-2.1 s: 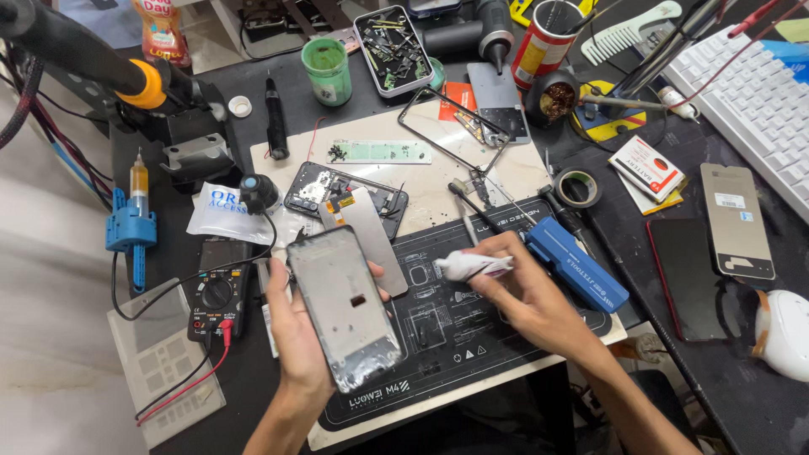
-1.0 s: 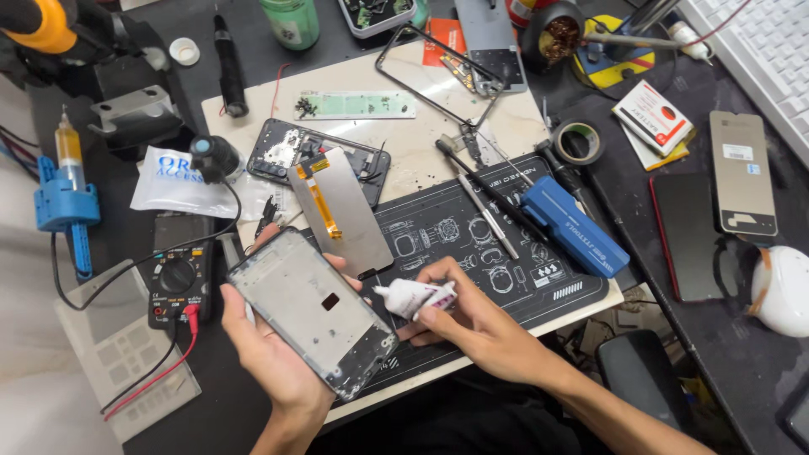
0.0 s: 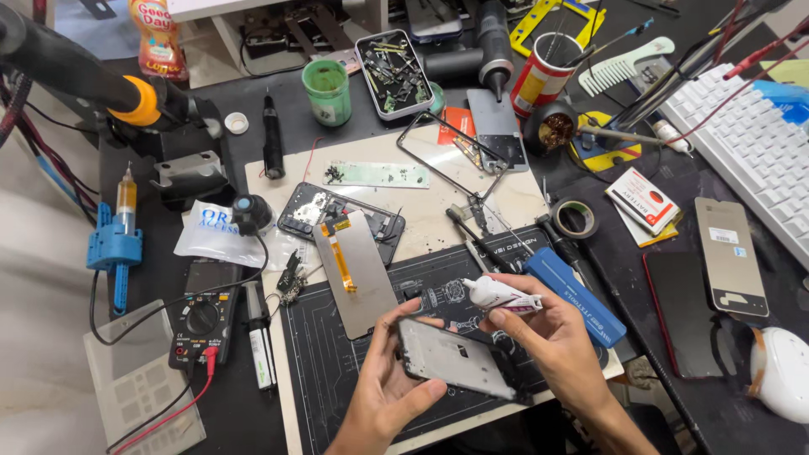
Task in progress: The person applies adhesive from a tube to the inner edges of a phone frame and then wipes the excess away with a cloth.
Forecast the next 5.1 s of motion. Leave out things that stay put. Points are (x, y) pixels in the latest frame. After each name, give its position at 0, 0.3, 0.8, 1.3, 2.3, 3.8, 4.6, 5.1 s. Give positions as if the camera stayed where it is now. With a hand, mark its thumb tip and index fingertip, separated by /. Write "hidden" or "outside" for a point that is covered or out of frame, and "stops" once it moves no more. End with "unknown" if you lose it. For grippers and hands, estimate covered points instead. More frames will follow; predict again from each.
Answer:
grey phone frame with black edges: (460, 361) (462, 358) (477, 354) (468, 332) (468, 339) (471, 350) stops
white and purple adhesive tube: (501, 296) (503, 301) (496, 315) (482, 340) (483, 334) (605, 356) outside outside
left hand: (442, 379)/(414, 298) (436, 403)/(432, 307) (453, 387)/(452, 297) (441, 373)/(450, 285) (439, 370)/(452, 286) (607, 379)/(623, 335) outside/(795, 445) outside
right hand: (496, 316)/(487, 281) (501, 316)/(485, 294) (488, 338)/(473, 297) (472, 364)/(462, 321) (475, 351)/(462, 322) (616, 382)/(600, 356) outside outside

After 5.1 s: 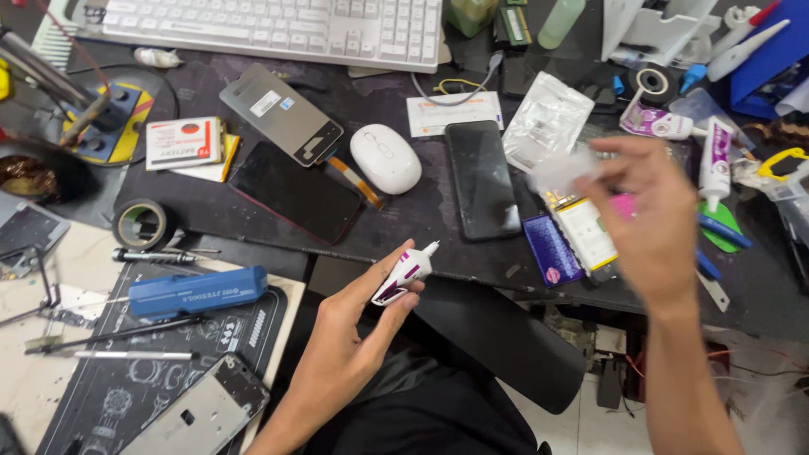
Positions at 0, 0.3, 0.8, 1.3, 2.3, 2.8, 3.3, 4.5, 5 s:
white and purple adhesive tube: (404, 274) (372, 307) (239, 382) outside outside outside outside outside outside
crumpled white wiping cloth: (564, 171) (423, 278) (295, 346) outside outside outside outside outside outside
left hand: (415, 302)/(411, 240) (386, 337)/(383, 270) (250, 417)/(243, 341) outside/(99, 446) outside outside outside outside outside
right hand: (581, 193)/(600, 158) (440, 263)/(420, 241) (311, 339)/(291, 324) outside/(101, 440) outside outside outside (10, 340)/(22, 336) (24, 243)/(45, 236)

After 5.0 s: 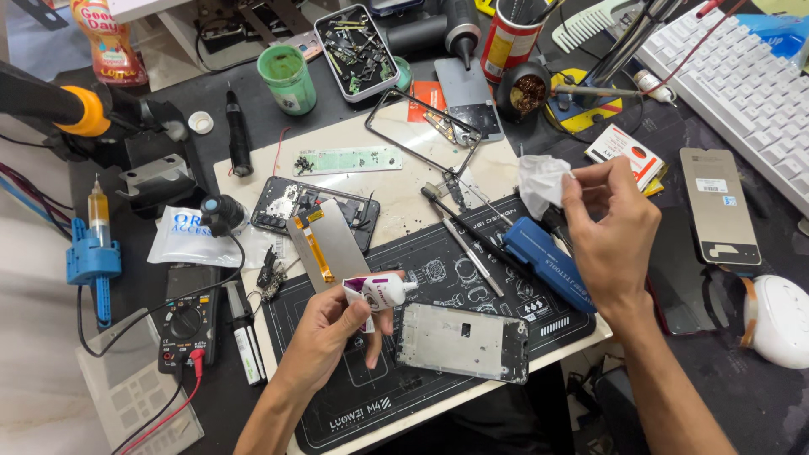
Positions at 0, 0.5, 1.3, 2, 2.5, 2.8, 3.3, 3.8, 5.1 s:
grey phone frame with black edges: (463, 343) (463, 343) (463, 343) (463, 343) (465, 340) (464, 353) (467, 339) (460, 320) (452, 362)
white and purple adhesive tube: (377, 291) (381, 294) (401, 301) (470, 248) (481, 239) (502, 229) (504, 237) (480, 265) (438, 347)
crumpled white wiping cloth: (542, 182) (542, 174) (534, 144) stops
left hand: (363, 298)/(399, 283) (367, 304)/(402, 285) (399, 309)/(390, 288) (418, 398)/(402, 288) (423, 381)/(409, 298) (441, 406)/(425, 305) (460, 395)/(466, 298) (451, 369)/(445, 280) (419, 378)/(449, 295)
right hand: (567, 175)/(577, 180) (562, 190)/(551, 170) (412, 355)/(407, 291) (467, 281)/(468, 254) (481, 271)/(477, 241) (504, 258)/(495, 226) (505, 255)/(494, 230) (483, 285)/(471, 256) (438, 356)/(431, 319)

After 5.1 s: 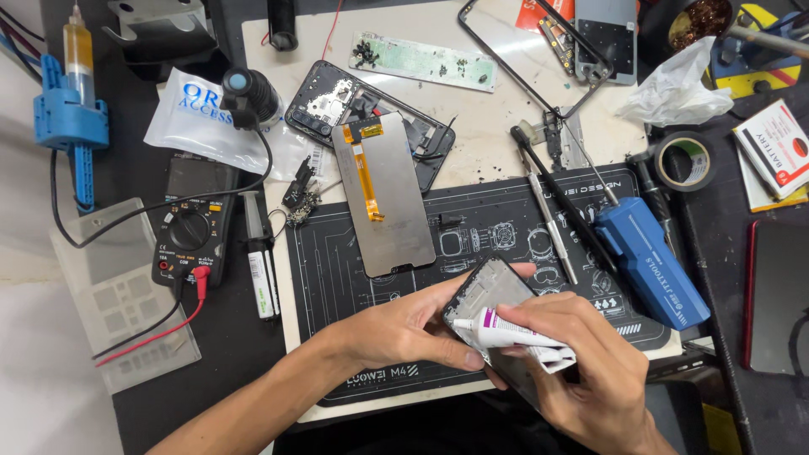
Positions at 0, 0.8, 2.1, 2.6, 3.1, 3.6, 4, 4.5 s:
grey phone frame with black edges: (508, 341) (510, 347) (520, 349) (519, 349) (521, 351) stops
left hand: (482, 367)/(526, 267) (482, 370)/(528, 275) (485, 375)/(532, 280) (488, 378)/(533, 281) stops
right hand: (505, 342)/(513, 303) (506, 341)/(510, 307) (514, 343)/(514, 306) (505, 347)/(512, 312) (514, 342)/(517, 309) (517, 343)/(519, 310) stops

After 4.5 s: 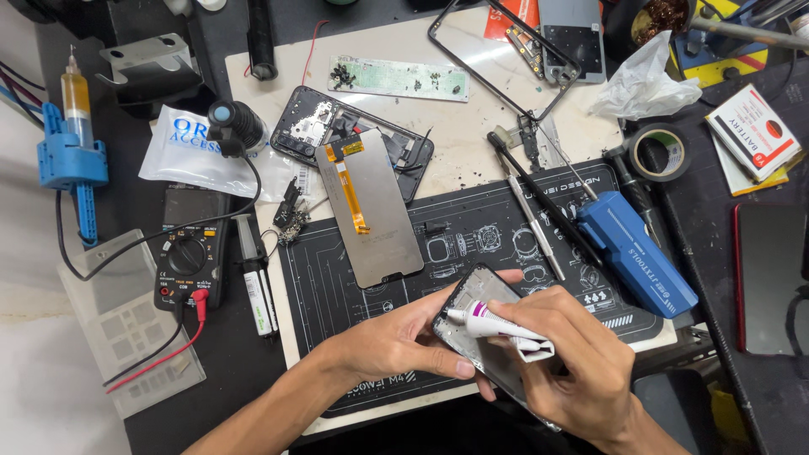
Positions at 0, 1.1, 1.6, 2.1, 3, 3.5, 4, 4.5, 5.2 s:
white and purple adhesive tube: (499, 327) (501, 325) (502, 325) (504, 321) (508, 319) stops

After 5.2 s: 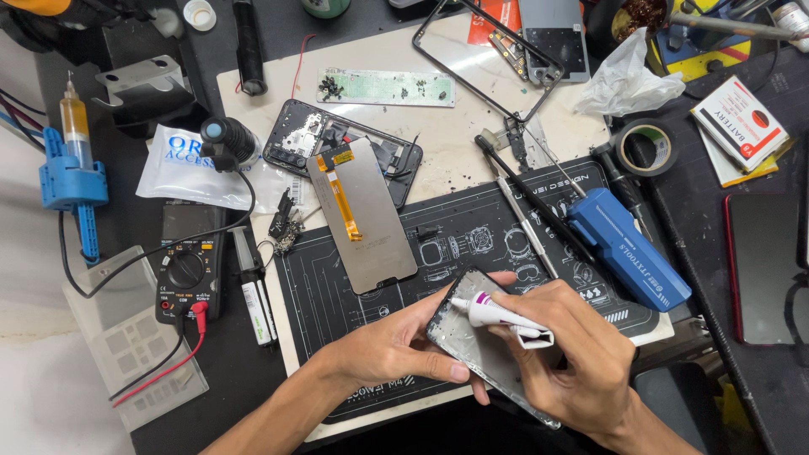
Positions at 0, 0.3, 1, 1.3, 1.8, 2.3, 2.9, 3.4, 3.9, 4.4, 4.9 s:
grey phone frame with black edges: (494, 346) (493, 346) (494, 346) (498, 347) (499, 346) (496, 330) (490, 329) stops
white and purple adhesive tube: (502, 316) (502, 317) (503, 312) (504, 310) (505, 306) (512, 301) (509, 304) stops

